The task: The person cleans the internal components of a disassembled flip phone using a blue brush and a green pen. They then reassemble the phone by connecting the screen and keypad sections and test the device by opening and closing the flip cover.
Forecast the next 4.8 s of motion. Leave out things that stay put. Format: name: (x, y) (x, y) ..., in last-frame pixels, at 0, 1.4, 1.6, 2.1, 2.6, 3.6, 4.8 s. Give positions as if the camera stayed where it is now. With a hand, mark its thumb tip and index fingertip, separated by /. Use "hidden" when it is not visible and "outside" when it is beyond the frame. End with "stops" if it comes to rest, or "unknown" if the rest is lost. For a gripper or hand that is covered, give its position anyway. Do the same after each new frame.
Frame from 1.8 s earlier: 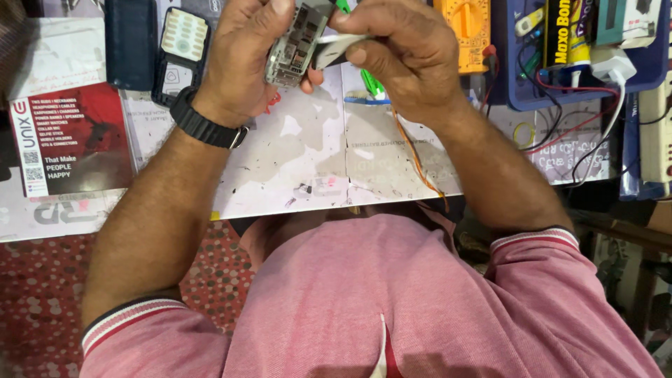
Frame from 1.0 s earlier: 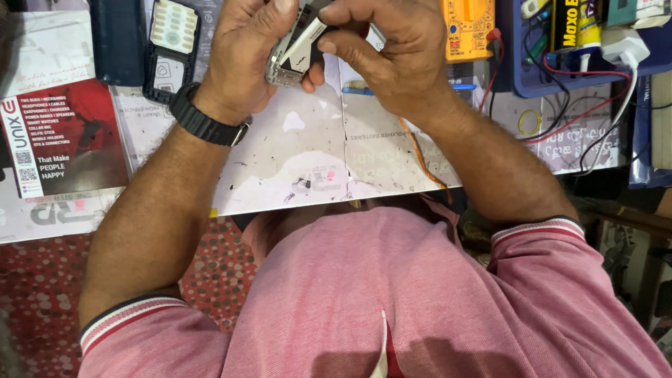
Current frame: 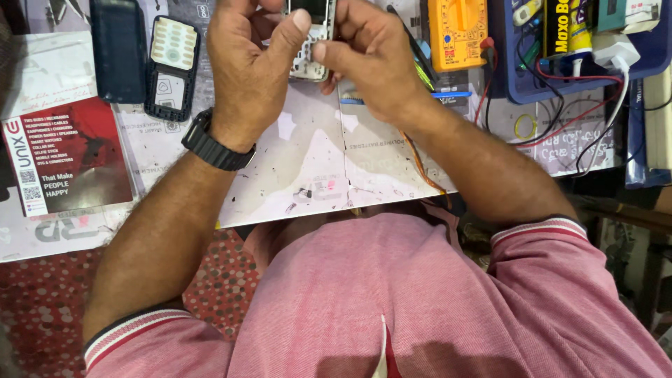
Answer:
disassembled keypad phone with screen: (311, 26) (311, 45) (313, 46) (314, 46) (314, 47) (314, 48) (309, 38)
left hand: (305, 17)/(286, 4) (275, 44)/(299, 29) (277, 58)/(296, 22) (294, 61)/(305, 29) (309, 73)/(314, 40) (310, 72)/(312, 37) (301, 60)/(304, 28)
right hand: (314, 47)/(311, 33) (335, 60)/(333, 65) (336, 57)/(329, 63) (338, 57)/(332, 63) (337, 58)/(332, 65) (336, 58)/(333, 66) (329, 74)/(321, 63)

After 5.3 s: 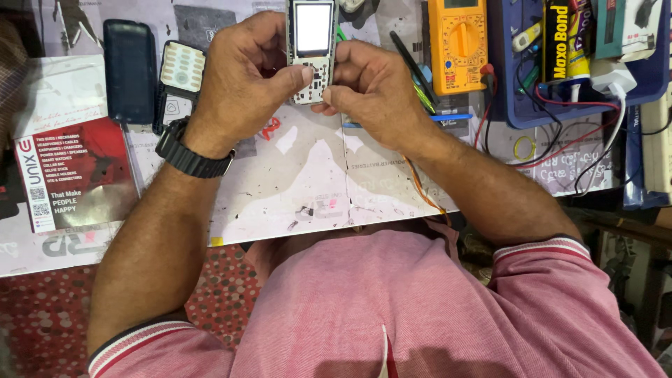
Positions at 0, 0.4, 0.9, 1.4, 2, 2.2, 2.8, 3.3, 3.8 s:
disassembled keypad phone with screen: (311, 51) (306, 56) (310, 62) (311, 66) (311, 68) (311, 69) stops
left hand: (310, 72)/(309, 43) (301, 75)/(308, 49) (302, 80)/(311, 51) (306, 82)/(313, 53) (306, 81)/(313, 56) (307, 82)/(313, 57) (310, 85)/(317, 57) (310, 84)/(316, 61) (310, 85)/(314, 64)
right hand: (326, 90)/(314, 66) (339, 78)/(353, 23) (329, 83)/(346, 18) (326, 80)/(340, 26) (328, 78)/(339, 32) (330, 77)/(345, 42) (331, 76)/(346, 41) (331, 78)/(340, 42) (330, 79)/(339, 39)

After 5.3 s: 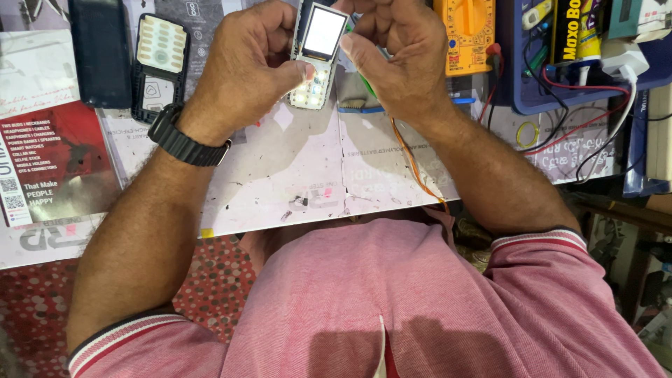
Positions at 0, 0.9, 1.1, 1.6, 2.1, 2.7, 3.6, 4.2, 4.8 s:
disassembled keypad phone with screen: (317, 55) (314, 53) (312, 53) (313, 54) (313, 54) (321, 56) (333, 70) (339, 76) (338, 78)
left hand: (314, 66)/(318, 38) (311, 63)/(316, 34) (310, 63)/(317, 33) (312, 63)/(317, 33) (312, 63)/(314, 39) (311, 67)/(321, 43) (324, 76)/(320, 20) (328, 75)/(320, 12) (326, 77)/(319, 8)
right hand: (344, 40)/(348, 13) (342, 53)/(349, 13) (342, 55)/(349, 12) (343, 51)/(348, 10) (342, 58)/(346, 13) (359, 35)/(367, 25) (321, 55)/(321, 25) (316, 64)/(317, 35) (322, 66)/(314, 37)

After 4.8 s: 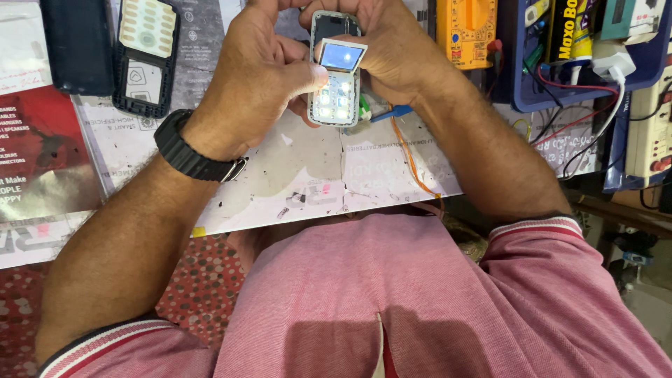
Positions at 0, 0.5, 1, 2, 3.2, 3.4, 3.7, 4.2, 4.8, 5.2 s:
disassembled keypad phone with screen: (335, 68) (333, 69) (328, 51) (314, 27) (302, 53) (300, 53) (297, 58) (296, 59) (294, 54) (302, 64)
left hand: (322, 67)/outside (321, 70)/outside (314, 57)/outside (294, 40)/outside (294, 32)/outside (296, 38)/(293, 23) (293, 42)/(293, 16) (298, 30)/outside (292, 27)/outside (304, 31)/outside
right hand: (320, 55)/(309, 23) (314, 58)/(307, 23) (319, 19)/outside (325, 46)/(323, 8) (318, 76)/(315, 56) (316, 80)/(317, 61) (314, 80)/(312, 47) (317, 60)/(310, 26) (322, 54)/(309, 13) (336, 25)/(307, 27)

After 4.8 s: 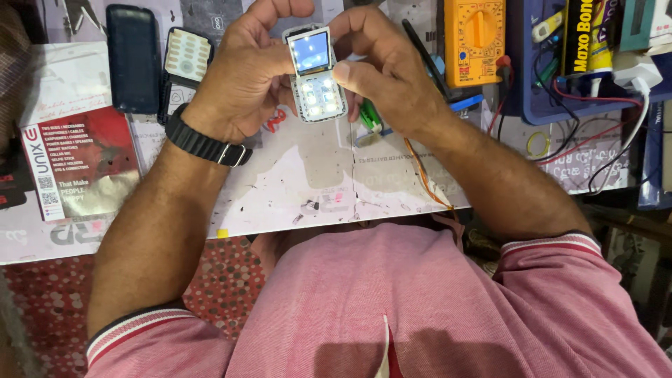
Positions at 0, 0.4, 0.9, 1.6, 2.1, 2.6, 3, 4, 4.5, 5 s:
disassembled keypad phone with screen: (314, 72) (321, 81) (329, 93) (335, 99) (334, 103) (334, 104) (335, 103) (328, 91) stops
left hand: (313, 48)/(311, 9) (323, 51)/(321, 17) (332, 69)/(331, 31) (336, 72)/(334, 40) (338, 75)/(333, 44) (337, 76)/(331, 43) (337, 76)/(332, 41) (309, 62)/(326, 33) stops
right hand: (338, 72)/(328, 36) (352, 45)/(326, 48) (333, 66)/(332, 56) (332, 77)/(334, 63) (330, 82)/(333, 66) (331, 81)/(332, 66) (332, 79)/(334, 66) (346, 62)/(346, 62) (347, 56)/(350, 64) (349, 51)/(349, 60)

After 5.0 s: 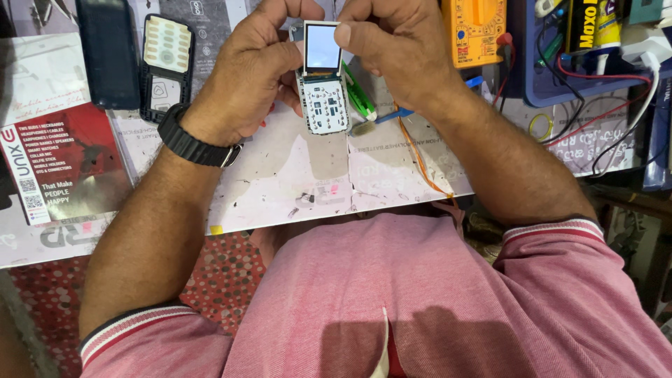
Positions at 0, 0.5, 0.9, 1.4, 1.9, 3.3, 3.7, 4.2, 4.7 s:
disassembled keypad phone with screen: (322, 77) (322, 77) (322, 78) (320, 80) (318, 80) (312, 66) (314, 56) stops
left hand: (305, 46)/(320, 18) (305, 47)/(321, 19) (305, 47)/(322, 20) (304, 47)/(321, 18) (305, 48)/(322, 20) (290, 27)/(306, 41) (285, 22)/(298, 37) (293, 25)/(295, 39) (297, 24)/(297, 37)
right hand: (341, 33)/(342, 43) (344, 29)/(344, 40) (344, 30)/(344, 41) (341, 36)/(341, 47) (337, 43)/(337, 50) (332, 72)/(340, 58) (337, 77)/(329, 69) (343, 70)/(342, 71) (345, 66)/(338, 70)

